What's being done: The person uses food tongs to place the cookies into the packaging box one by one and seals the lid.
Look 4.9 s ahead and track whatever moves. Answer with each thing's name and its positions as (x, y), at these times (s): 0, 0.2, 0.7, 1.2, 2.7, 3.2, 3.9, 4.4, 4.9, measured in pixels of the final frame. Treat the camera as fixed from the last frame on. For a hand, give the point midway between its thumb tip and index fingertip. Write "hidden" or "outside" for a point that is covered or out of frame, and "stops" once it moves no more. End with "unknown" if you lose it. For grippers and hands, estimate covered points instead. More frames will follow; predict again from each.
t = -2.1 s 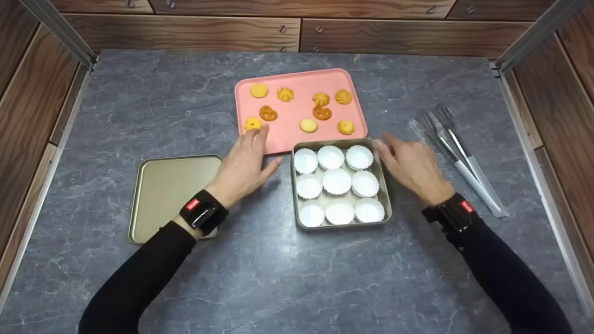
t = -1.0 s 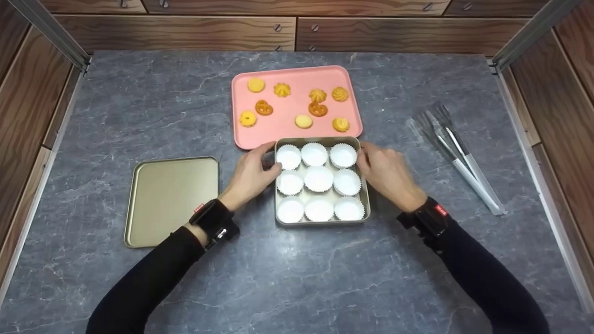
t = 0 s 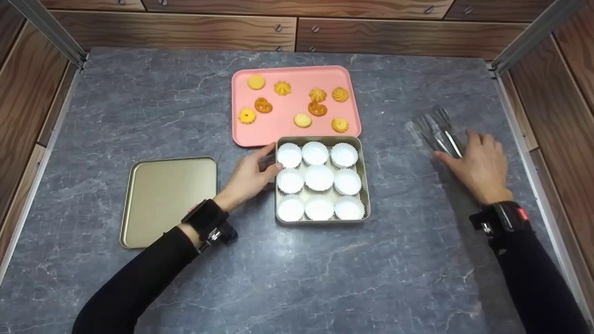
metal food tongs: (455, 150) (455, 153) (451, 148) (411, 138) (388, 138) (389, 132) (363, 149) (342, 160) (341, 162)
small yellow swirl cookie: (340, 125) (340, 125) (340, 125) (340, 125) (341, 124) (342, 114) (308, 130) (290, 153) (290, 154)
right hand: (453, 148) (453, 155) (450, 153) (413, 142) (390, 150) (390, 143) (367, 157) (350, 171) (348, 173)

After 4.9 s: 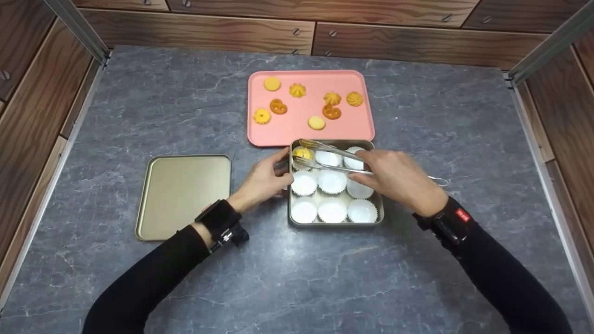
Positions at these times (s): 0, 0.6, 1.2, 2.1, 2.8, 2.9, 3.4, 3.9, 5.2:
metal food tongs: (355, 164) (363, 160) (395, 123) (391, 115) (390, 119) (390, 119) (395, 122) (398, 131) (389, 168)
golden spiral cookie: (355, 98) (355, 98) (355, 98) (355, 98) (357, 99) (357, 98) (358, 100) (358, 104) (335, 146)
right hand: (361, 177) (366, 168) (401, 132) (398, 132) (397, 136) (397, 136) (400, 136) (402, 143) (394, 176)

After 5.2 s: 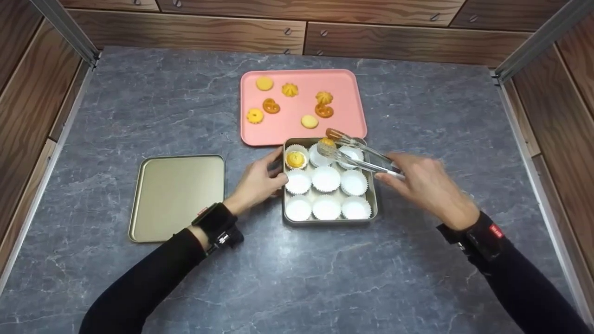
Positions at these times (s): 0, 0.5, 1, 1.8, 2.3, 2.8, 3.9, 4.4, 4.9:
metal food tongs: (381, 164) (379, 167) (376, 168) (377, 161) (378, 130) (376, 125) (370, 124) (373, 127) (383, 130)
golden spiral cookie: (328, 144) (324, 150) (321, 153) (318, 159) stops
right hand: (387, 172) (382, 174) (379, 176) (382, 168) (385, 140) (381, 138) (373, 136) (374, 135) (384, 142)

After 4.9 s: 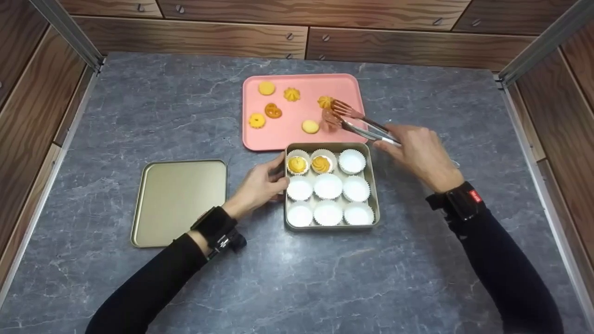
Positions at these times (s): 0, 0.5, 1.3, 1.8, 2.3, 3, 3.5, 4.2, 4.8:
metal food tongs: (385, 135) (394, 142) (407, 164) (412, 175) (410, 174) (401, 172) (402, 159) (378, 122) (372, 117)
brown pretzel cookie: (333, 115) (341, 121) (349, 142) (353, 155) (354, 158) (345, 166) stops
right hand: (386, 147) (397, 152) (411, 173) (417, 184) (415, 182) (406, 181) (404, 167) (384, 136) (378, 133)

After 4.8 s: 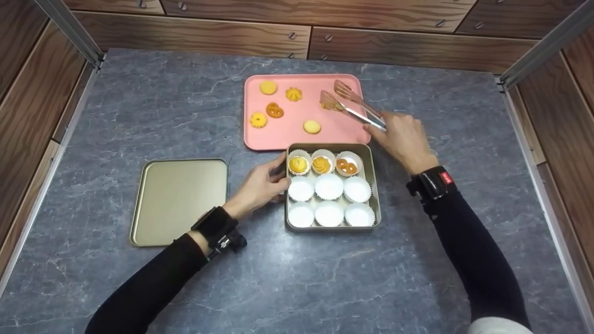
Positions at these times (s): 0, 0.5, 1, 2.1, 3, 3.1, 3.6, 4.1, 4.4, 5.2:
metal food tongs: (374, 118) (371, 119) (369, 122) (376, 128) (392, 142) (394, 145) (405, 158) (390, 181) (376, 190) (362, 197)
golden star-shaped cookie: (329, 103) (329, 103) (330, 102) (335, 104) (342, 113) (342, 115) (346, 126) (328, 152) (316, 169) (300, 184)
right hand: (380, 134) (377, 136) (374, 137) (380, 136) (395, 152) (397, 153) (407, 166) (393, 187) (383, 197) (368, 205)

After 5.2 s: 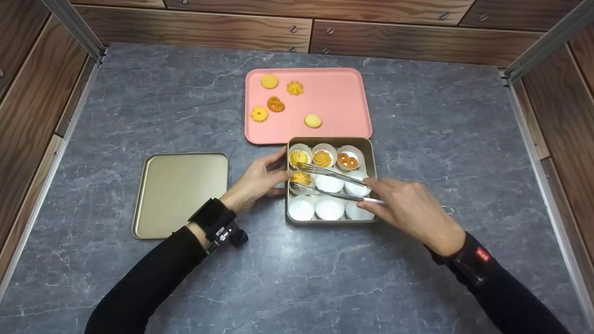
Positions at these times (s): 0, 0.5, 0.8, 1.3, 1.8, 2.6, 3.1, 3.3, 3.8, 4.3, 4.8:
metal food tongs: (363, 191) (362, 191) (362, 191) (375, 169) (375, 132) (367, 122) (366, 123) (366, 123) (367, 123) (372, 121) (379, 121)
pale round cookie: (313, 121) (313, 121) (313, 121) (313, 121) (313, 121) (313, 121) (313, 121) (313, 121) (315, 117) (324, 110) (329, 109)
right hand: (368, 199) (366, 198) (367, 197) (382, 175) (380, 141) (371, 133) (369, 134) (369, 134) (371, 135) (376, 133) (381, 133)

